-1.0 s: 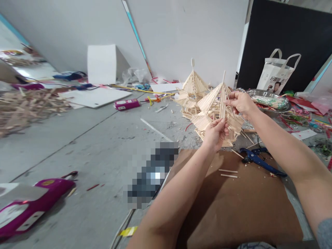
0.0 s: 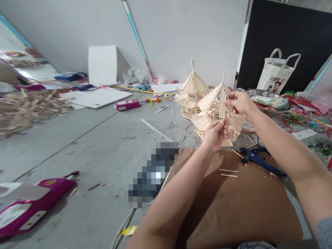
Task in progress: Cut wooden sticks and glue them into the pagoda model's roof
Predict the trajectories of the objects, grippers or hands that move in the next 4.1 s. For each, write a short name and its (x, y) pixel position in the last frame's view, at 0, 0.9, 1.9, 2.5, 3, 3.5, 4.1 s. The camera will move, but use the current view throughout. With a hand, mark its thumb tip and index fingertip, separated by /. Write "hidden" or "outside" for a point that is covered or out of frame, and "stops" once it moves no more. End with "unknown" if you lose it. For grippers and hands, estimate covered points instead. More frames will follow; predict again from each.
blue pipe cutter: (258, 158) (256, 156) (279, 151) (260, 153) (252, 161) stops
thin wooden stick: (225, 109) (250, 131) (251, 154) (246, 146) (254, 155) stops
left hand: (226, 120)/(227, 122) (246, 141)/(243, 144) (248, 161)/(244, 164) (241, 157)/(238, 158) (247, 164)/(244, 165) (248, 164)/(243, 168) (250, 162)/(244, 167)
right hand: (220, 102)/(226, 100) (264, 164)/(263, 161) (272, 163)/(262, 156) (262, 161)/(258, 146) (259, 171)/(250, 155) (259, 171)/(249, 156) (259, 171)/(251, 159)

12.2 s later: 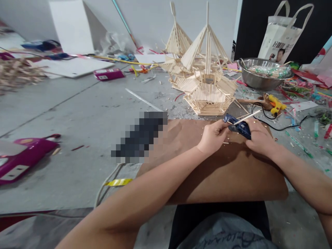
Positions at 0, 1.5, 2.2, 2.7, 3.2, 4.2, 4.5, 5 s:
blue pipe cutter: (239, 127) (239, 110) (235, 113) (231, 116) (232, 116) (230, 110) stops
thin wooden stick: (242, 120) (204, 136) (228, 123) (242, 114) (242, 113) (240, 104) stops
left hand: (228, 129)/(229, 133) (231, 136)/(229, 117) (226, 128)/(219, 124) (222, 130)/(217, 125) (222, 129)/(217, 125) (218, 128)/(222, 112) (216, 129)/(223, 111) (218, 131)/(223, 116)
right hand: (247, 137)/(241, 123) (227, 112)/(230, 115) (226, 111)/(224, 123) (241, 118)/(241, 122) (241, 117)/(240, 123) (241, 110)/(236, 110) (241, 110)/(237, 110) (241, 110)/(240, 111)

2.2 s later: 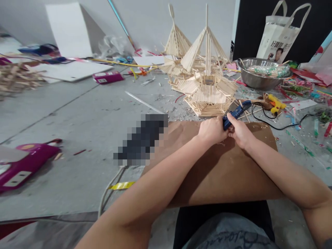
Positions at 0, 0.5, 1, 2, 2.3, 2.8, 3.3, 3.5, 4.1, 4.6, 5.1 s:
blue pipe cutter: (236, 113) (232, 116) (232, 116) (230, 111) (231, 112) (232, 112) (230, 113) (228, 120) (227, 128) stops
thin wooden stick: (228, 123) (242, 114) (242, 113) (240, 105) (241, 104) (242, 106) (246, 104) (258, 98) (233, 115) (228, 119) (228, 120)
left hand: (227, 129)/(220, 125) (223, 130)/(218, 126) (223, 130)/(217, 125) (219, 129)/(223, 113) (218, 130)/(224, 111) (219, 131)/(223, 117) (219, 130)/(219, 112) (219, 134)/(216, 120) (228, 124)/(231, 118) (225, 123)/(223, 127) (224, 124)/(222, 125)
right hand: (227, 112)/(224, 123) (242, 118)/(241, 122) (241, 117)/(241, 123) (242, 110)/(237, 110) (241, 111)/(237, 110) (241, 110)/(240, 111) (248, 107)/(247, 110) (255, 101)/(251, 105) (225, 119)/(227, 122) (233, 118)/(229, 116) (230, 121)/(228, 121)

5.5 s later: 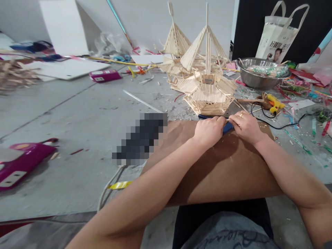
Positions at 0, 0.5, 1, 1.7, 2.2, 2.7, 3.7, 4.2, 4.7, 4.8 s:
blue pipe cutter: (228, 126) (228, 126) (228, 126) (228, 126) (233, 121) (237, 97) (240, 92) (255, 97) (238, 116) (238, 116)
thin wooden stick: (227, 119) (227, 120) (225, 119) (222, 124) (223, 129) (222, 124) (224, 123) (233, 125) (223, 116) (223, 117)
short wooden stick piece: hidden hidden (229, 121) (240, 106) hidden hidden hidden hidden hidden hidden
left hand: (223, 123)/(221, 125) (223, 123)/(220, 126) (226, 125)/(221, 130) (228, 129)/(218, 129) (226, 131)/(220, 133) (230, 123)/(224, 124) (233, 122)/(224, 130) (235, 129)/(233, 125) (222, 118)/(225, 119) (222, 118)/(225, 119)
right hand: (229, 121)/(229, 123) (228, 121)/(229, 126) (228, 123)/(226, 127) (244, 112)/(244, 114) (251, 103)/(251, 110) (239, 118)/(227, 119) (241, 105)/(239, 109) (240, 115)/(242, 105) (243, 128)/(237, 114) (243, 130)/(237, 116)

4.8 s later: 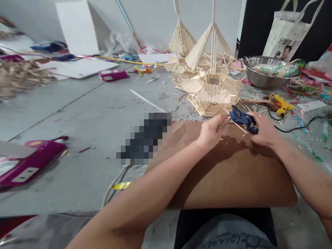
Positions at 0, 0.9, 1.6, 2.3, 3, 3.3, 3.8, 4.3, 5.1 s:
blue pipe cutter: (244, 120) (267, 107) (265, 115) (245, 125) stops
thin wooden stick: (228, 119) (234, 131) (238, 140) (236, 126) (237, 126) (237, 126) (237, 126) (237, 126) (234, 125)
left hand: (227, 121)/(230, 122) (244, 139)/(237, 137) (245, 143)/(237, 141) (233, 129)/(236, 128) (233, 131)/(237, 130) (234, 131)/(238, 129) (234, 130)/(236, 131) stops
right hand: (248, 133)/(242, 118) (261, 127)/(247, 121) unknown

